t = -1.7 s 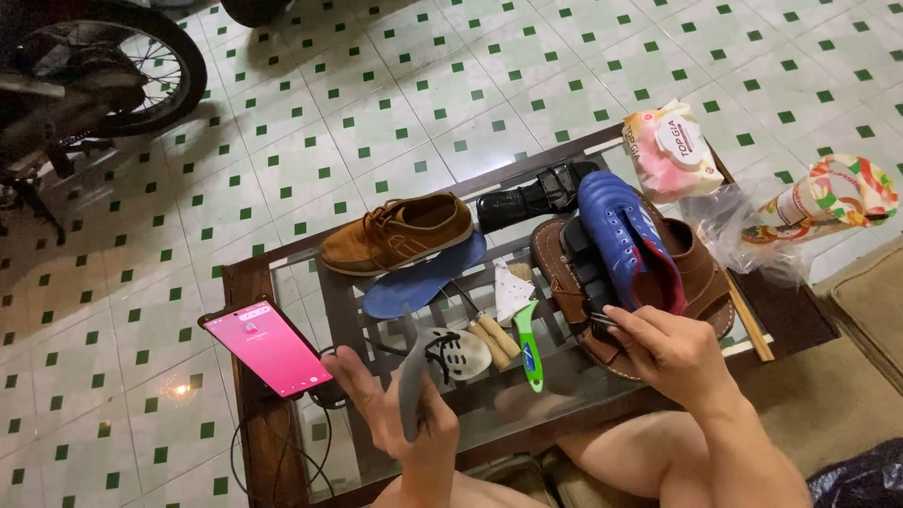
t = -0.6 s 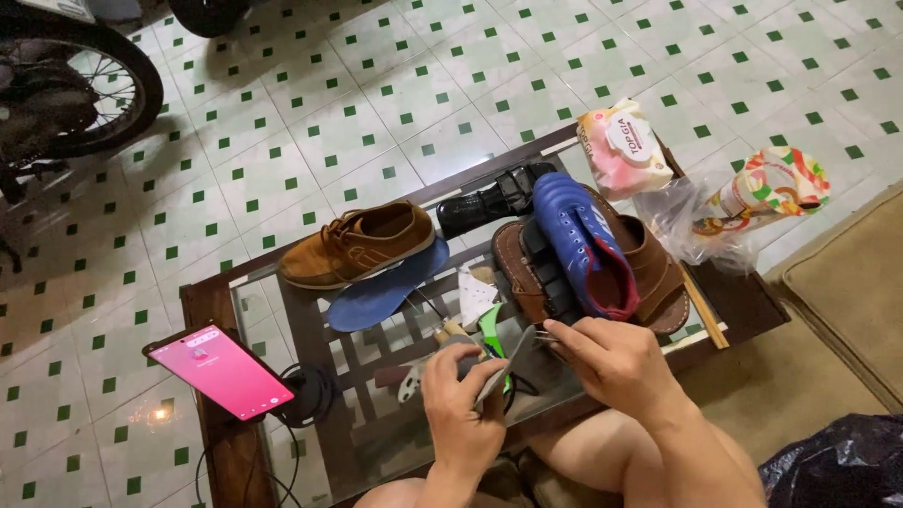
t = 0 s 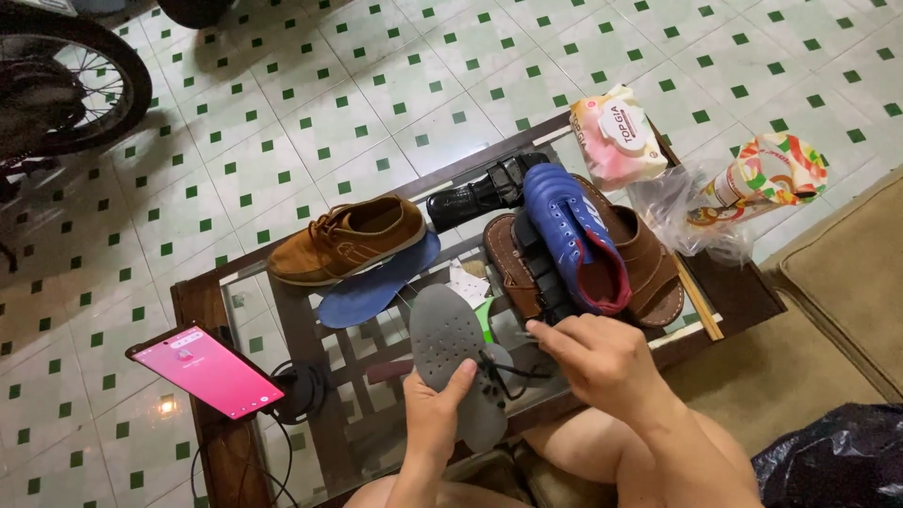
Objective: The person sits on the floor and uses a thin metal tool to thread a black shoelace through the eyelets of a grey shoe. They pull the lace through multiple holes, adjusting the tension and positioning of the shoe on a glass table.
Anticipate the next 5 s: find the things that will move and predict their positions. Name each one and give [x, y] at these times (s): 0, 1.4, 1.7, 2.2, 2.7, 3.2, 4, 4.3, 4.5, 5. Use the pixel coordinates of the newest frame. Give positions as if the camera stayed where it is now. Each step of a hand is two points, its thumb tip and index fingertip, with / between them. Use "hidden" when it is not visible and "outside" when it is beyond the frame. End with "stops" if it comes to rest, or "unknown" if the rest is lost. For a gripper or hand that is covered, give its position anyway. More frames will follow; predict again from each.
grey perforated insole with black lace: [456, 361] [456, 349] [478, 354] [477, 359] [478, 360] [479, 360] [483, 366] stops
thin metal tool: [531, 336] [545, 324] [528, 339] [516, 350] stops
white and grey laced insole: hidden [562, 425] [535, 416] [537, 419] [536, 418] [535, 420] [537, 425] stops
left hand: [466, 367]/[467, 361] [461, 345]/[464, 341] [482, 352]/[485, 349] [482, 358]/[487, 353] [485, 361]/[490, 366] [488, 363]/[493, 367] stops
right hand: [551, 343]/[532, 325] [559, 330]/[556, 311] [551, 345]/[535, 328] [549, 353]/[524, 335] [548, 354]/[519, 336] [547, 356]/[522, 337] stops

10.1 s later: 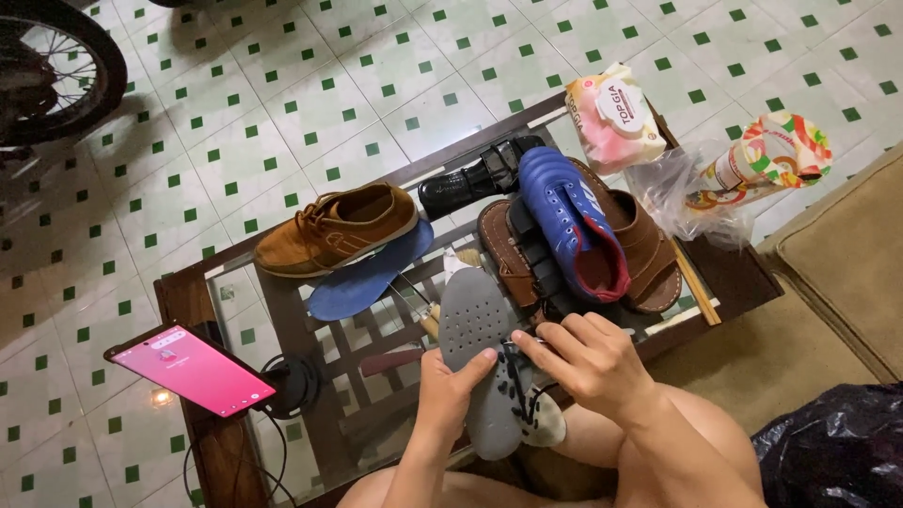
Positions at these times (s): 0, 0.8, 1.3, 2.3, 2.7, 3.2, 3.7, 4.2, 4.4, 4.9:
grey perforated insole with black lace: [481, 357] [481, 360] [480, 361] [469, 358] [473, 357] [457, 358] [506, 372] [514, 372] [511, 372] [505, 370]
thin metal tool: [512, 344] [513, 345] [513, 345] [514, 337] [538, 336] [556, 337] [600, 306] [610, 279] [581, 303] [512, 359]
white and grey laced insole: [543, 418] [543, 421] [541, 421] [539, 419] [504, 323] [497, 311] [517, 292] [507, 294] [497, 296] [490, 291]
left hand: [486, 357]/[489, 356] [486, 358]/[489, 355] [485, 358]/[489, 353] [472, 347]/[474, 348] [459, 344]/[452, 333] [455, 355]/[446, 347] [405, 354]/[451, 354] [480, 378]/[489, 353] stops
right hand: [538, 347]/[519, 330] [541, 350]/[522, 332] [539, 348]/[522, 333] [562, 348]/[531, 321] [545, 353]/[538, 335] [530, 361]/[526, 346] [584, 317]/[559, 305] [598, 302]/[608, 267] [575, 360]/[554, 331] [531, 372]/[539, 366]

